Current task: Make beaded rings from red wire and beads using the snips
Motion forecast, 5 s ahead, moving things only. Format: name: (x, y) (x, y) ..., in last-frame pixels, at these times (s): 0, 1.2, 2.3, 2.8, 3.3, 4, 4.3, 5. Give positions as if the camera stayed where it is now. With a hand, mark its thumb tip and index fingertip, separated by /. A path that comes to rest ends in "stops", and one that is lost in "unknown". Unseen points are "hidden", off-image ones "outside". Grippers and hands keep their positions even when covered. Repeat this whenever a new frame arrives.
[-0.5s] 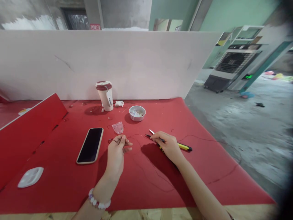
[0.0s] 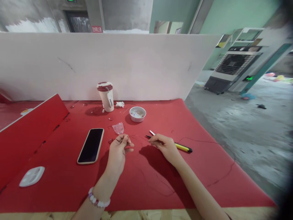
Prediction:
thin red wire with beads: (126, 140) (137, 144) (119, 135) (127, 138) (133, 139) (127, 137) (122, 136) (133, 144)
left hand: (131, 136)/(127, 139) (139, 142)/(137, 144) (122, 132)/(119, 135) (126, 135)/(124, 137) (131, 140)/(130, 140) (126, 136)/(125, 137) (123, 133)/(120, 135) (134, 142)/(133, 143)
right hand: (153, 142)/(150, 143) (142, 149)/(139, 138) outside/(121, 212) (136, 143)/(132, 142) (137, 140)/(135, 142) (135, 156)/(135, 157) (150, 204)/(147, 206) (133, 146)/(131, 148)

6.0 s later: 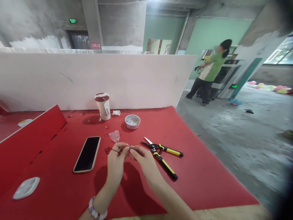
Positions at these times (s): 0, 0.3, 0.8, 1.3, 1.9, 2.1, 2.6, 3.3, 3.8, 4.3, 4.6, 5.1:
thin red wire with beads: (129, 147) (128, 148) (127, 147) (120, 146) (127, 148) (130, 147) (134, 151) (131, 147) (129, 148) stops
left hand: (127, 146)/(126, 147) (127, 147)/(127, 148) (128, 146)/(128, 144) (121, 143)/(122, 144) (128, 145)/(128, 146) (130, 146)/(129, 147) (136, 150)/(133, 150) (130, 147)/(130, 147) (129, 147)/(129, 147) (129, 146)/(128, 149) (126, 146)/(126, 148) (127, 149)/(128, 149)
right hand: (130, 150)/(127, 152) (128, 148)/(128, 151) (128, 151)/(129, 152) (127, 186)/(131, 194) (141, 151)/(142, 156) (142, 147)/(140, 151) (141, 146)/(143, 147) (131, 153)/(134, 155) (123, 169)/(129, 177) (131, 180)/(137, 185) (133, 158)/(134, 161) (131, 155)/(131, 158)

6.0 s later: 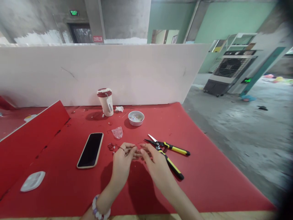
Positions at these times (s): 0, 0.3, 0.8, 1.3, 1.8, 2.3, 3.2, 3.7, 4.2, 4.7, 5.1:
thin red wire with beads: (137, 147) (133, 147) (129, 146) (135, 151) (141, 152) (141, 152) (140, 152) (141, 155) (145, 154) (143, 156) (145, 157)
left hand: (136, 147)/(135, 149) (131, 145)/(131, 146) (131, 143)/(129, 146) (133, 151)/(134, 150) (137, 151)/(141, 150) (139, 151)/(142, 153) (139, 151)/(141, 155) (139, 153)/(142, 155) (139, 154)/(145, 152) (137, 156)/(140, 151) (140, 158)/(144, 154)
right hand: (140, 150)/(139, 150) (127, 160)/(128, 165) (133, 190)/(135, 189) (139, 154)/(135, 151) (146, 154)/(140, 159) (145, 151)/(148, 162) (145, 159)/(139, 156) (147, 159)/(141, 159) (150, 150)/(154, 155) (152, 161)/(146, 163) (157, 161)/(147, 162)

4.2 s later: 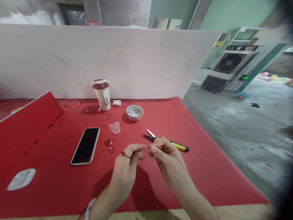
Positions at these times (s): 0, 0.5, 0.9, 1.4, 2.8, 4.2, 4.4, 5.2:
thin red wire with beads: (144, 152) (142, 154) (144, 156) (145, 155) (147, 156) (140, 147) (139, 145) (137, 146)
left hand: (138, 151)/(144, 150) (136, 154)/(139, 148) (138, 156)/(143, 152) (139, 156)/(145, 149) (143, 157)/(151, 155) (138, 146)/(139, 148) (138, 145)/(139, 146) (137, 145)/(137, 150)
right hand: (150, 148)/(154, 153) (152, 160)/(145, 161) (158, 160)/(147, 161) (158, 162)/(148, 161) (148, 152)/(150, 162) (140, 145)/(141, 148) (141, 146)/(142, 152) (144, 143)/(143, 157)

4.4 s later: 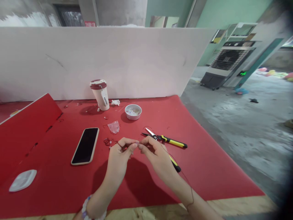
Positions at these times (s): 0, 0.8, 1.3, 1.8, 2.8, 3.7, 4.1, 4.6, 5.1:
thin red wire with beads: (138, 144) (136, 144) (125, 137) (131, 129) (129, 132) (129, 134) (132, 134) (128, 134) (128, 133)
left hand: (136, 143)/(137, 145) (136, 144)/(135, 149) (126, 136)/(124, 142) (132, 126)/(131, 137) (131, 131)/(130, 138) (131, 132)/(130, 138) (134, 134)/(132, 139) (131, 133)/(129, 138) (129, 132)/(128, 137)
right hand: (139, 144)/(141, 150) (143, 141)/(142, 155) (169, 130)/(169, 134) (154, 93)/(148, 97) (143, 132)/(143, 138) (134, 145)/(136, 147) (153, 124)/(155, 127) (132, 151)/(131, 151) (135, 140)/(136, 146)

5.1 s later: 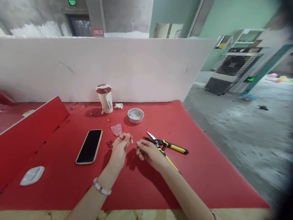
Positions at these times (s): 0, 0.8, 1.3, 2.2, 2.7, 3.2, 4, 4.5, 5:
thin red wire with beads: (130, 136) (134, 139) (139, 142) (134, 143) (138, 140) (125, 135) (135, 138) (139, 140) (143, 144)
left hand: (131, 136)/(130, 140) (135, 138)/(133, 143) (141, 142)/(140, 147) (136, 144)/(140, 145) (136, 140)/(137, 142) (127, 132)/(125, 135) (135, 138)/(135, 141) (140, 140)/(141, 144) (144, 144)/(143, 149)
right hand: (136, 143)/(137, 149) (149, 133)/(149, 138) (144, 135)/(145, 142) (135, 142)/(134, 145) (137, 151)/(131, 145) (136, 217)/(130, 207) (144, 129)/(141, 133) (138, 139)/(139, 145) (155, 127)/(155, 134)

